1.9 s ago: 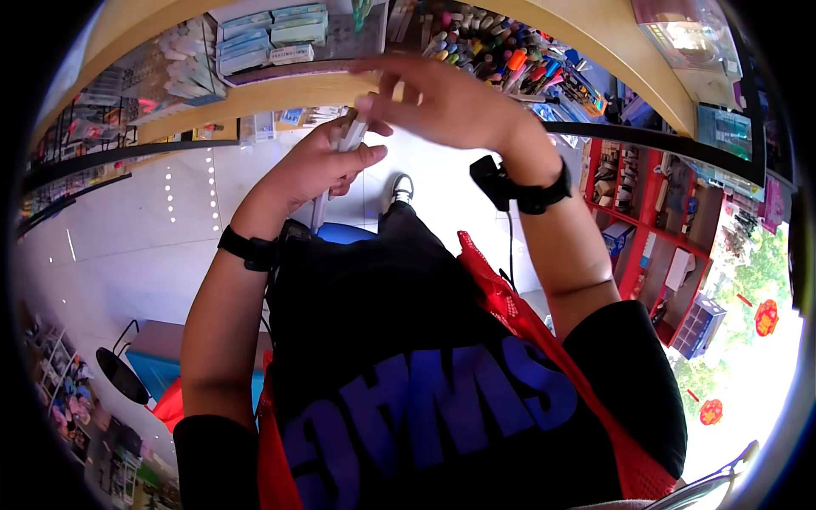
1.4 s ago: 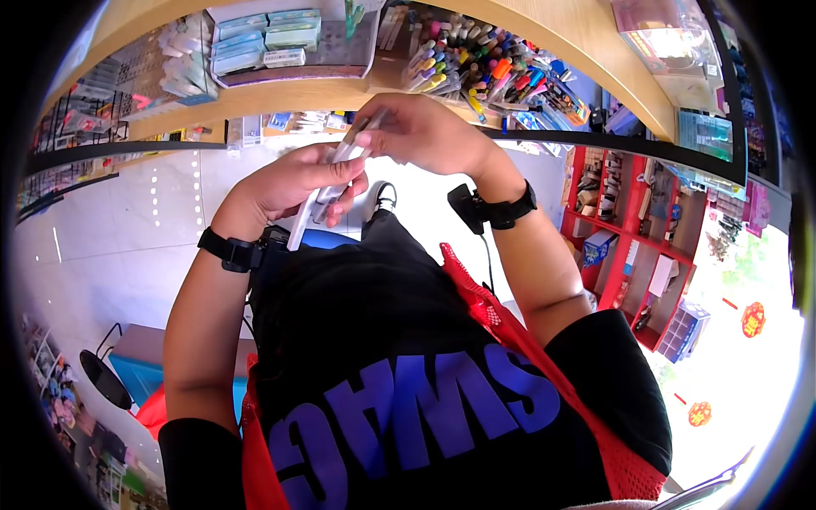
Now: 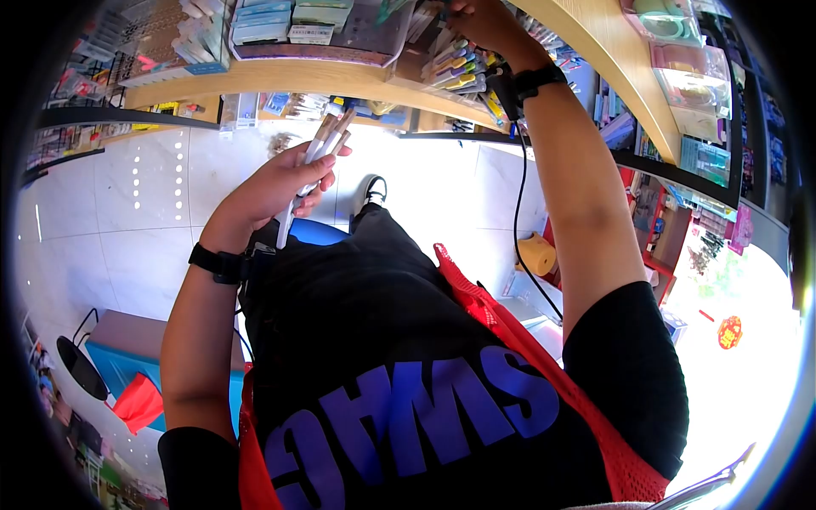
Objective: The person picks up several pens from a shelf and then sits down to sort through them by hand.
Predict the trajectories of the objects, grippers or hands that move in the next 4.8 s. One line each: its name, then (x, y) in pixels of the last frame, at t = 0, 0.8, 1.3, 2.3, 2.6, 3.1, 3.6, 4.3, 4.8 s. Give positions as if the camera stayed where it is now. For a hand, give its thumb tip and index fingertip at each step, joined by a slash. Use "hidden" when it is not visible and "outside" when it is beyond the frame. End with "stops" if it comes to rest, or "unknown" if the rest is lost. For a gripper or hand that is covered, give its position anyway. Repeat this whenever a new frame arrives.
bunch of white pens in clear cases: (310, 172) (305, 165) (308, 169) (322, 178) (317, 174) (306, 157) (286, 162) (279, 172) (278, 173)
white pen in clear case: hidden hidden hidden (344, 169) (352, 158) (351, 134) (460, 30) hidden hidden
left hand: (334, 155)/(348, 151) (328, 150)/(341, 146) (334, 154)/(347, 149) (356, 151)/(365, 154) (352, 147)/(356, 167) (335, 124)/(345, 129) (305, 122)/(325, 128) (297, 134)/(312, 142) (296, 134)/(312, 141)
right hand: (455, 8)/outside (471, 23)/(474, 14) (470, 26)/(473, 18) (355, 146)/(360, 139) (371, 124)/(381, 122) (367, 108)/(367, 120) (484, 1)/outside outside outside

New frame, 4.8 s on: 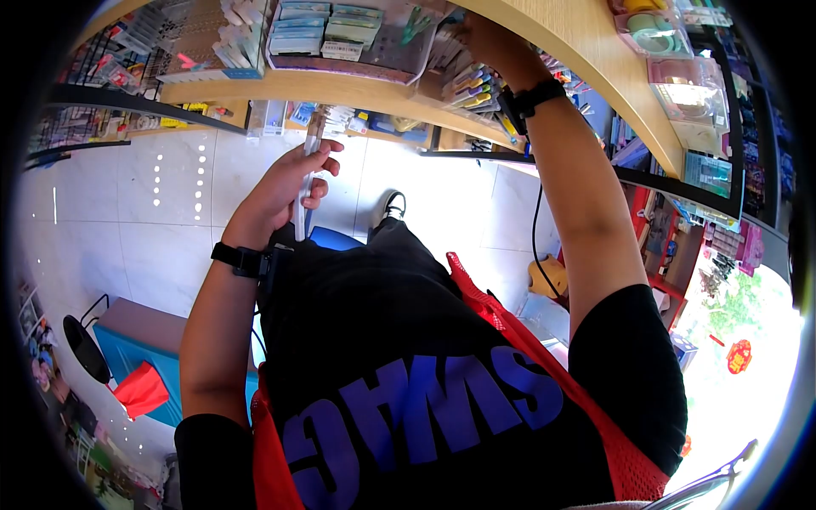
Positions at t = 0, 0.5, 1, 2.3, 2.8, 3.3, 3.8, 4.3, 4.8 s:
bunch of white pens in clear cases: (307, 175) (334, 172) (345, 192) (284, 272) (279, 268) (275, 260) (351, 167) (454, 72) hidden
left hand: (326, 140)/(339, 148) (361, 155)/(371, 161) (383, 182)/(387, 186) (297, 215)/(309, 196) (294, 209)/(305, 189) (291, 187)/(306, 171) (361, 203)/(359, 108) (345, 128)/(345, 99) (267, 167)/(267, 170)
right hand: (460, 10)/outside (392, 127)/(389, 95) (373, 163)/(365, 153) (446, 40)/(455, 32) (453, 43)/(455, 40) (472, 21)/(479, 13) (348, 189)/(343, 168) (488, 72)/(486, 61) (459, 33)/(456, 23)

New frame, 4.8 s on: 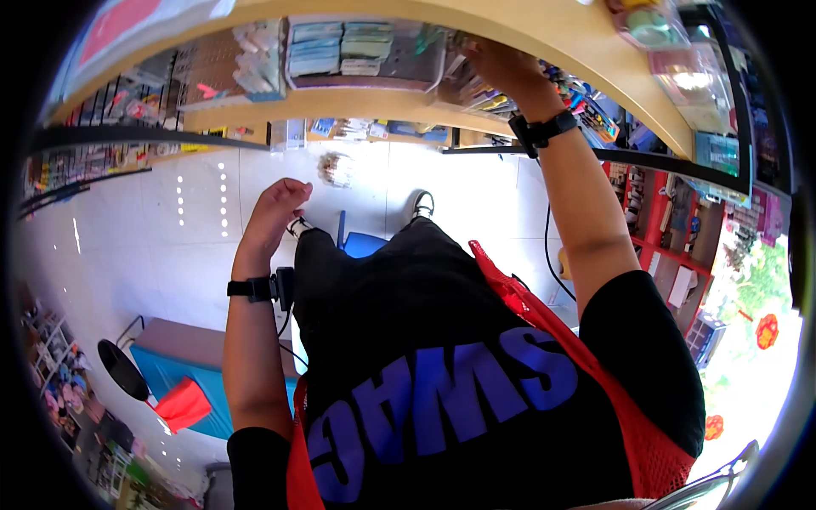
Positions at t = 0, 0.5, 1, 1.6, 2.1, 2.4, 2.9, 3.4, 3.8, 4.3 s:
second bunch of white pens in clear cases: hidden hidden hidden hidden hidden hidden hidden hidden (324, 144) (318, 177)
left hand: (305, 185)/(304, 187) (260, 196)/(268, 196) (299, 189)/(307, 186) (320, 176)/(332, 180) (340, 173)/(346, 178) (333, 170)/(340, 174) (329, 169)/(337, 173) (328, 170)/(337, 174) (315, 164)/(317, 168) (309, 165)/(318, 161)
right hand: (469, 40)/(465, 30) (408, 104)/(409, 102) (354, 215)/(359, 215) (351, 157)/(351, 141) (346, 140)/(346, 124) (343, 140)/(346, 125) (344, 139)/(345, 125) (343, 141)/(346, 124) (326, 153)/(327, 138) (320, 184)/(319, 174)

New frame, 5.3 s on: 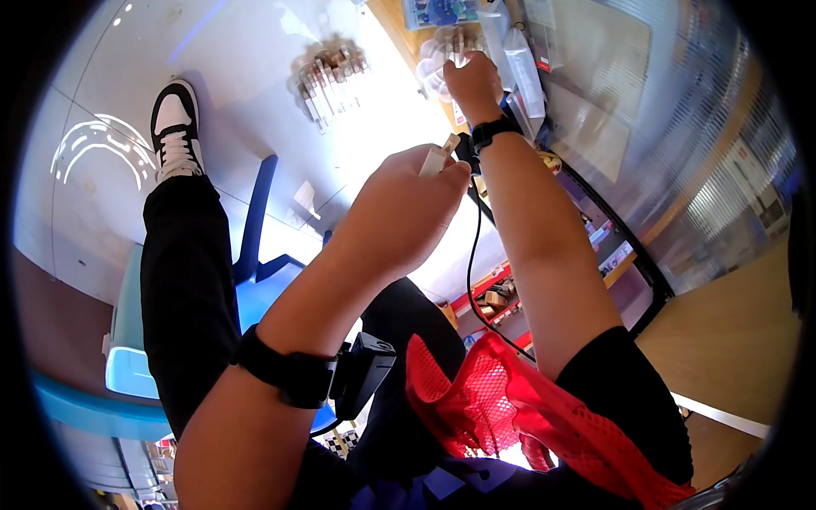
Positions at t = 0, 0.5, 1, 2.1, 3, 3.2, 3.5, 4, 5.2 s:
second bunch of white pens in clear cases: (437, 157) (434, 152) (432, 149) hidden outside outside outside hidden hidden

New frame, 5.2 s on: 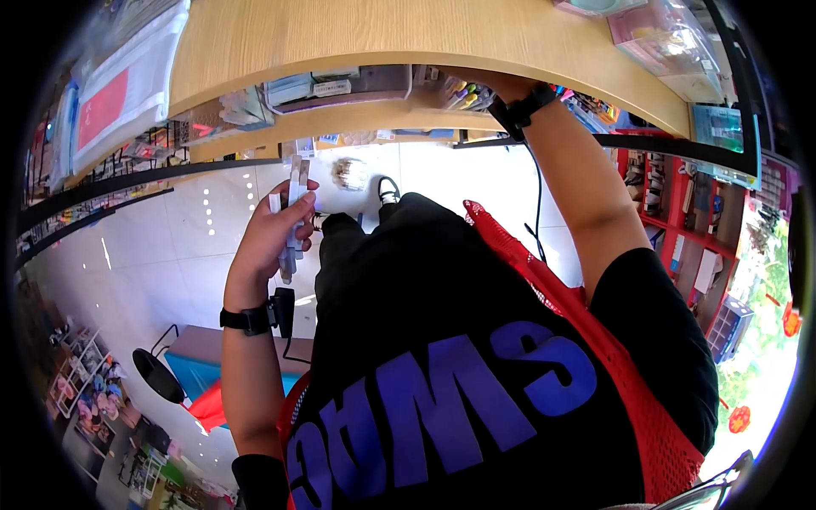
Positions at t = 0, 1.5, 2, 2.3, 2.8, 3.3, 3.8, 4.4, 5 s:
second bunch of white pens in clear cases: (293, 217) (335, 182) (352, 172) (356, 182) (332, 192) (317, 191) (317, 191) (330, 186) (334, 192)
white pen in clear case: hidden hidden hidden (374, 154) (391, 104) hidden hidden hidden hidden
left hand: (315, 193)/(317, 186) (365, 149)/(364, 146) (382, 142)/(382, 134) (400, 145)/(396, 137) (369, 146)/(368, 140) (344, 148)/(347, 144) (342, 150)/(347, 146) (358, 145)/(364, 133) (362, 152)/(367, 134)
right hand: (431, 39)/(434, 17) (433, 43)/(436, 18) (395, 95)/(388, 72) (381, 130)/(380, 120) (422, 61)/(422, 47) (463, 26)/(470, 9) (430, 38)/(434, 20) (427, 45)/(429, 24) (418, 60)/(416, 37)

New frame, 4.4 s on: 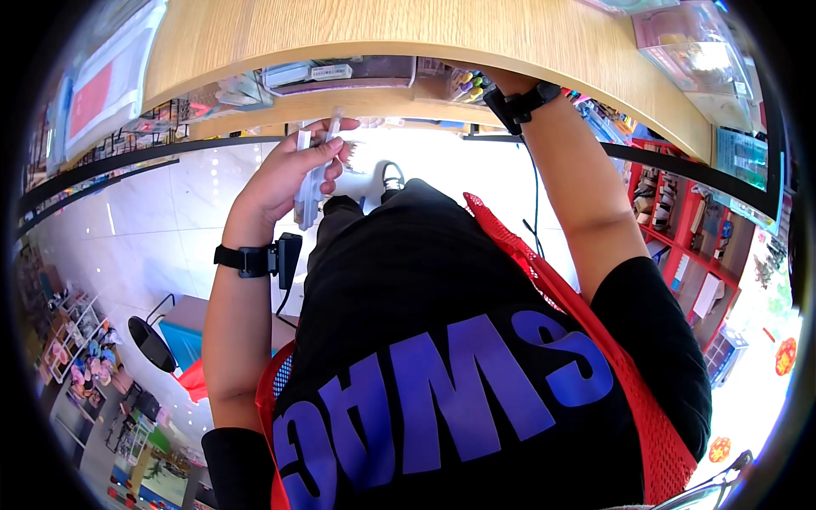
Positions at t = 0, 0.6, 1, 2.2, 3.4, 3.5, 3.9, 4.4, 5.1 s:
second bunch of white pens in clear cases: (314, 178) (317, 185) (324, 190) (309, 199) (297, 197) (297, 196) (304, 192) (307, 191) (309, 198)
left hand: (344, 138)/(355, 124) (347, 145)/(357, 125) (359, 153)/(366, 132) (350, 156)/(365, 147) (331, 149)/(348, 137) (332, 148)/(348, 136) (340, 143)/(356, 133) (342, 152)/(356, 124) (325, 183)/(347, 140)
right hand: (432, 32)/(436, 11) (420, 48)/(419, 23) (355, 144)/(336, 125) (350, 115)/(353, 112) (434, 24)/(441, 3) (433, 24)/(440, 4) (428, 30)/(435, 9) unknown

